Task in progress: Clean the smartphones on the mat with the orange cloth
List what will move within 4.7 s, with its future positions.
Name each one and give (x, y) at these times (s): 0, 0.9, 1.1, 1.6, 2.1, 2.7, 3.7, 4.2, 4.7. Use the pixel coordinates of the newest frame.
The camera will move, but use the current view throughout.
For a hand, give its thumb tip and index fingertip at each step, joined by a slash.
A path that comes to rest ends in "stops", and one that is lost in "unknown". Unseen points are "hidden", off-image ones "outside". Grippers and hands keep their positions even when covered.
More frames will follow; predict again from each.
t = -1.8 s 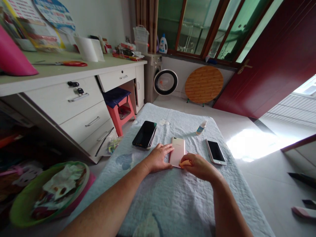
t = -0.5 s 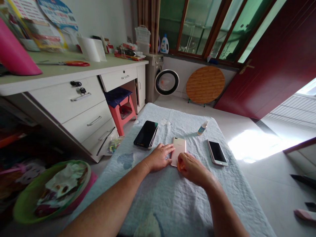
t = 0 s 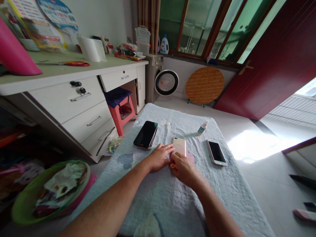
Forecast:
orange cloth: (173, 166) (183, 167) (188, 164) (178, 155) (179, 149) (177, 137) (175, 137) (188, 141) (194, 147)
left hand: (173, 159)/(177, 150) (171, 161)/(176, 149) (172, 161)/(176, 149) (172, 161)/(177, 149) (172, 163)/(176, 148) (175, 169)/(177, 152) (176, 168)/(177, 151) (175, 168)/(177, 150) (175, 165)/(177, 149)
right hand: (174, 165)/(172, 165) (184, 167)/(182, 167) (188, 164)/(187, 164) (179, 154)/(178, 156) (179, 149)/(177, 151) (178, 139)/(177, 138) (177, 137)/(176, 138) (188, 141)/(187, 143) (194, 150)/(196, 147)

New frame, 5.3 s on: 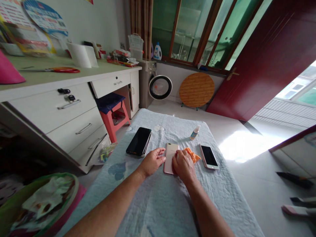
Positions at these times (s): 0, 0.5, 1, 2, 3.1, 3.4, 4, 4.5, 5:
rose-gold smartphone with white front: (171, 159) (172, 157) (168, 151) (168, 151) (208, 153) (207, 152) (207, 152) (207, 152) (210, 156)
left hand: (166, 158)/(166, 150) (169, 156)/(168, 150) (167, 150)/(172, 150) (165, 151)/(165, 145) (169, 155)/(169, 152) (168, 156)/(169, 153) (171, 162)/(172, 156) (160, 151)/(162, 144) (148, 143)/(142, 134)
right hand: (175, 156)/(175, 156) (178, 152)/(180, 146) (164, 158)/(167, 146) (164, 161)/(171, 144) (204, 155)/(214, 149) (203, 155)/(213, 149) (203, 155)/(212, 149) (203, 149)/(209, 144) (187, 152)/(187, 149)

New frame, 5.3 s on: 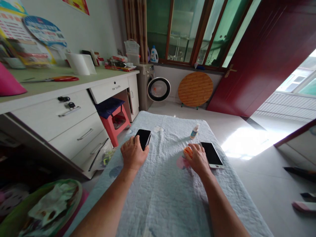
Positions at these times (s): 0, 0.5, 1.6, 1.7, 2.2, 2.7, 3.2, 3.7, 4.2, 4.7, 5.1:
orange cloth: (188, 151) (187, 152) (185, 153) (184, 153) (185, 153) (181, 152) (178, 151) (176, 154) (175, 169) (177, 154) (173, 152)
black smartphone: (141, 140) (141, 140) (166, 152) (166, 152) (167, 155) (167, 159) (170, 161) stops
left hand: (146, 145)/(139, 136) (145, 146)/(137, 137) (165, 161)/(163, 147) (166, 161)/(163, 148) (164, 161)/(164, 150) (169, 180)/(167, 153) (169, 179)/(170, 157) (172, 179)/(170, 155) (173, 180)/(169, 155) (173, 179)/(170, 156) (175, 179)/(170, 153)
right hand: (187, 152)/(187, 146) (186, 154)/(188, 146) (187, 150)/(184, 150) (187, 151)/(184, 153) (185, 153)/(184, 155) unknown

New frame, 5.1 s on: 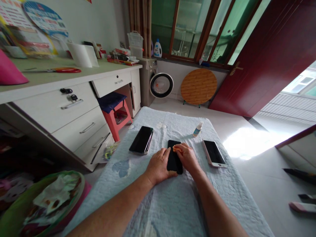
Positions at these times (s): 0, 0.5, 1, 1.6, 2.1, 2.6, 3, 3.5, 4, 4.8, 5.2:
orange cloth: (176, 149) (174, 164) (179, 150) (177, 157) (181, 141) (174, 142) (179, 142) (177, 140) (177, 142) (171, 141) (168, 142)
right hand: (177, 150)/(173, 148) (176, 167)/(171, 167) (179, 151)/(176, 150) (179, 157)/(175, 156) (182, 141)/(181, 141) (174, 141)/(172, 140) (179, 141)/(177, 142) (176, 140)/(175, 138) (178, 145)/(174, 143) (172, 141)/(169, 141) (171, 143)/(166, 145)

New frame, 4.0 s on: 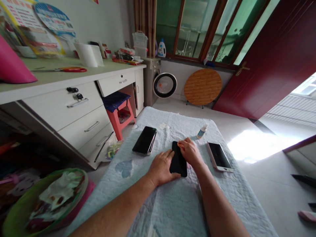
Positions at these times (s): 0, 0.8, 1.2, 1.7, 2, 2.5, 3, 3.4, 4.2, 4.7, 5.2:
orange cloth: (180, 144) (175, 142) (172, 143) (180, 143) (184, 143) (176, 142) (173, 142) (182, 143) (182, 143) (178, 151) (176, 141)
right hand: (182, 146)/(178, 145) (176, 142)/(172, 143) (174, 145)/(170, 147) (183, 145)/(179, 145) (186, 145)/(182, 145) (178, 143)/(173, 143) (175, 143)/(170, 144) (184, 145)/(179, 145) (182, 145)/(178, 146) (181, 149)/(178, 152) (178, 144)/(173, 142)

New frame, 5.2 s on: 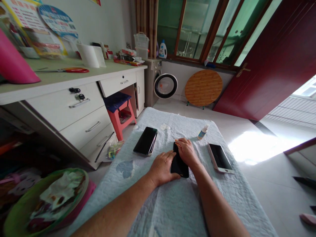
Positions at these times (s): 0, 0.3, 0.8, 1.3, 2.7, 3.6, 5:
orange cloth: (177, 142) (176, 148) (175, 159) (178, 145) (184, 150) (184, 168) (189, 171)
left hand: (181, 179)/(179, 155) (181, 178)/(174, 144) (180, 179)/(174, 145) (179, 178)/(176, 146) (180, 178)/(177, 154) stops
right hand: (179, 145)/(174, 143) (179, 152)/(170, 152) (179, 159)/(171, 161) (180, 145)/(176, 146) (185, 150)/(182, 150) (185, 170)/(180, 171) (190, 172)/(188, 172)

